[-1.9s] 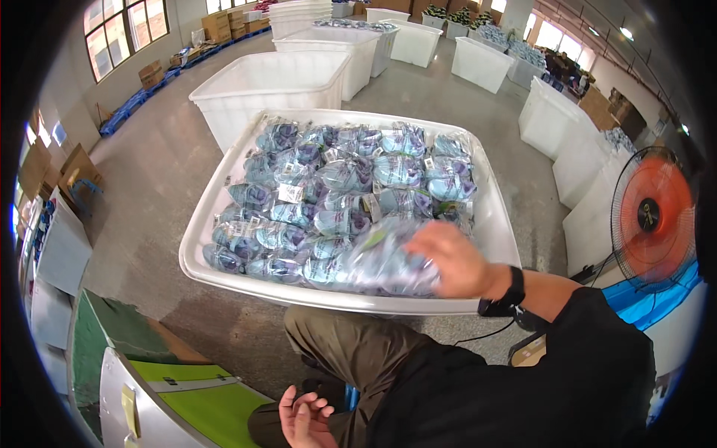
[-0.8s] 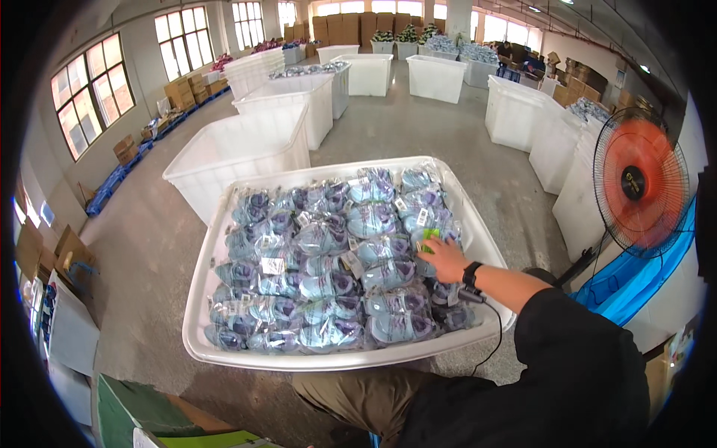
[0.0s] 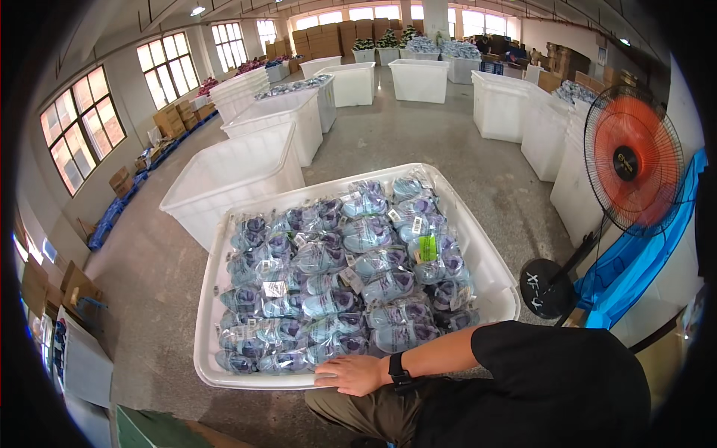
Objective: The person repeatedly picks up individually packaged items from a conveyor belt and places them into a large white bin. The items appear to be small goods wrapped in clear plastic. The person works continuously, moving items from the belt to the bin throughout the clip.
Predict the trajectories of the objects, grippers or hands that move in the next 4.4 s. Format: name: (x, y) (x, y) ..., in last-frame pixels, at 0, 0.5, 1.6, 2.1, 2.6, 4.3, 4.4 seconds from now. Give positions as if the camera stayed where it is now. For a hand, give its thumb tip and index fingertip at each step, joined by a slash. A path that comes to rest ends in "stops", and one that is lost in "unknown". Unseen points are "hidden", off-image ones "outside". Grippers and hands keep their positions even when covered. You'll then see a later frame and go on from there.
right hand: (339, 390)/(316, 382) (340, 389)/(317, 383) (339, 390)/(316, 383) (338, 390)/(316, 383) (338, 389)/(316, 383) (347, 373)/(323, 369) (347, 373)/(323, 369)

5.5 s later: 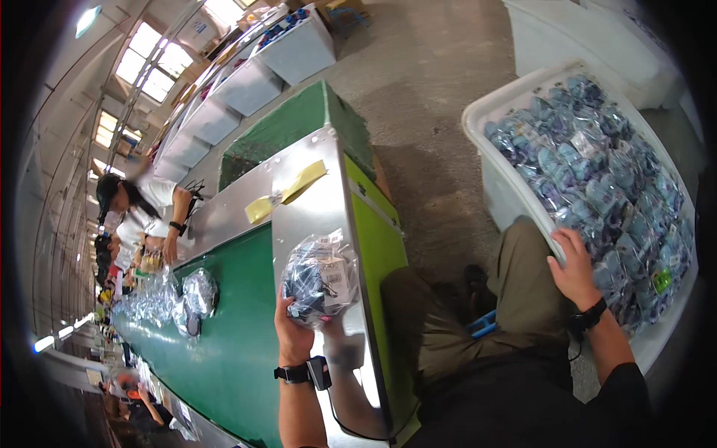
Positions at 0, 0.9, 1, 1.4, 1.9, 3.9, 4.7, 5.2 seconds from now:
bagged blue and purple shoes: (320, 280) (626, 288) (636, 299) (628, 336) (622, 336) hidden hidden hidden
bagged blue and purple shoes: (199, 291) (199, 291) (199, 291) (199, 291) (199, 291) (199, 291) (221, 284) (255, 312)
left hand: (289, 297)/(293, 277) (554, 300)/(553, 268) (535, 289)/(535, 265) (451, 280)/(456, 268) (455, 294)/(457, 279) (248, 286)/(244, 284) (249, 303)/(235, 302) (242, 326)/(256, 316)
right hand: (553, 261)/(555, 235) (602, 332)/(625, 306) (622, 346)/(639, 326) (620, 355)/(636, 334) (606, 340)/(624, 309) (523, 213)/(522, 202) (527, 212)/(525, 202) (519, 214)/(519, 202)

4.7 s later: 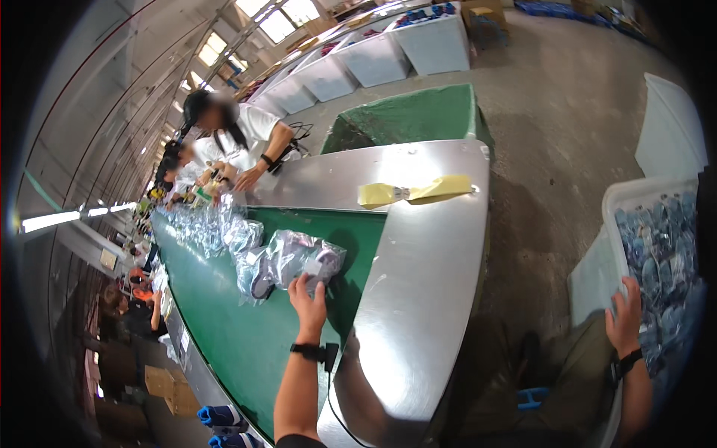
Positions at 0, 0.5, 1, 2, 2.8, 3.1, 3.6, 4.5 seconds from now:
bagged blue and purple shoes: (306, 261) (325, 301) (411, 324) (606, 339) (694, 205) stops
left hand: (318, 283)/(301, 275) (299, 303)/(318, 298) (387, 327)/(359, 279) (525, 333)/(543, 332) (520, 330)/(526, 327) (529, 335)/(536, 332) (522, 327)/(530, 328) (516, 320)/(521, 325)
right hand: (613, 311)/(618, 302) (607, 310)/(613, 300) (592, 302)/(599, 293) (640, 337)/(632, 328) unknown

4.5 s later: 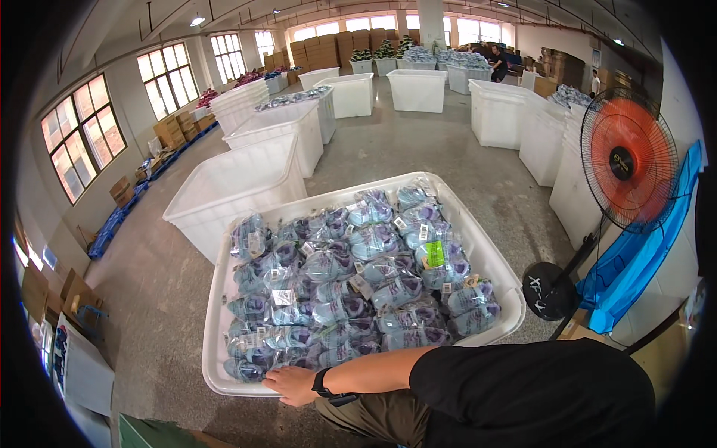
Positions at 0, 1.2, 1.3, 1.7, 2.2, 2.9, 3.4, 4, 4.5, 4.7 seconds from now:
right hand: (284, 399)/(269, 384) (284, 398)/(268, 383) (284, 398)/(268, 383) (292, 389)/(275, 375) (292, 377)/(272, 365) (291, 379)/(271, 368) (291, 380)/(271, 367) (289, 382)/(270, 370) outside outside

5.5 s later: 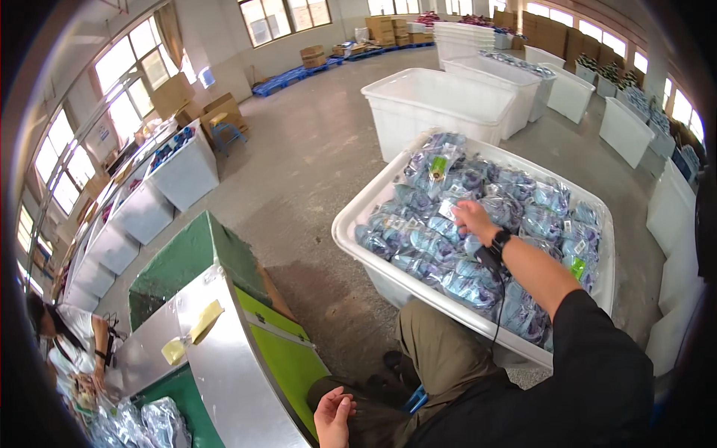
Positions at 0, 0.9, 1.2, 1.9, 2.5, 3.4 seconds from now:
bagged blue and purple shoes: (165, 423) (165, 423) (170, 422) (201, 441) (198, 441) (285, 412)
left hand: (348, 399)/(343, 386) (261, 419)/(266, 408) (188, 424)/(174, 422) outside outside (263, 435)/(244, 414)
right hand: (451, 208)/(454, 205) (406, 285)/(397, 269) (406, 286)/(397, 270) (408, 285)/(398, 269) (405, 287)/(395, 271) (399, 292)/(392, 275)

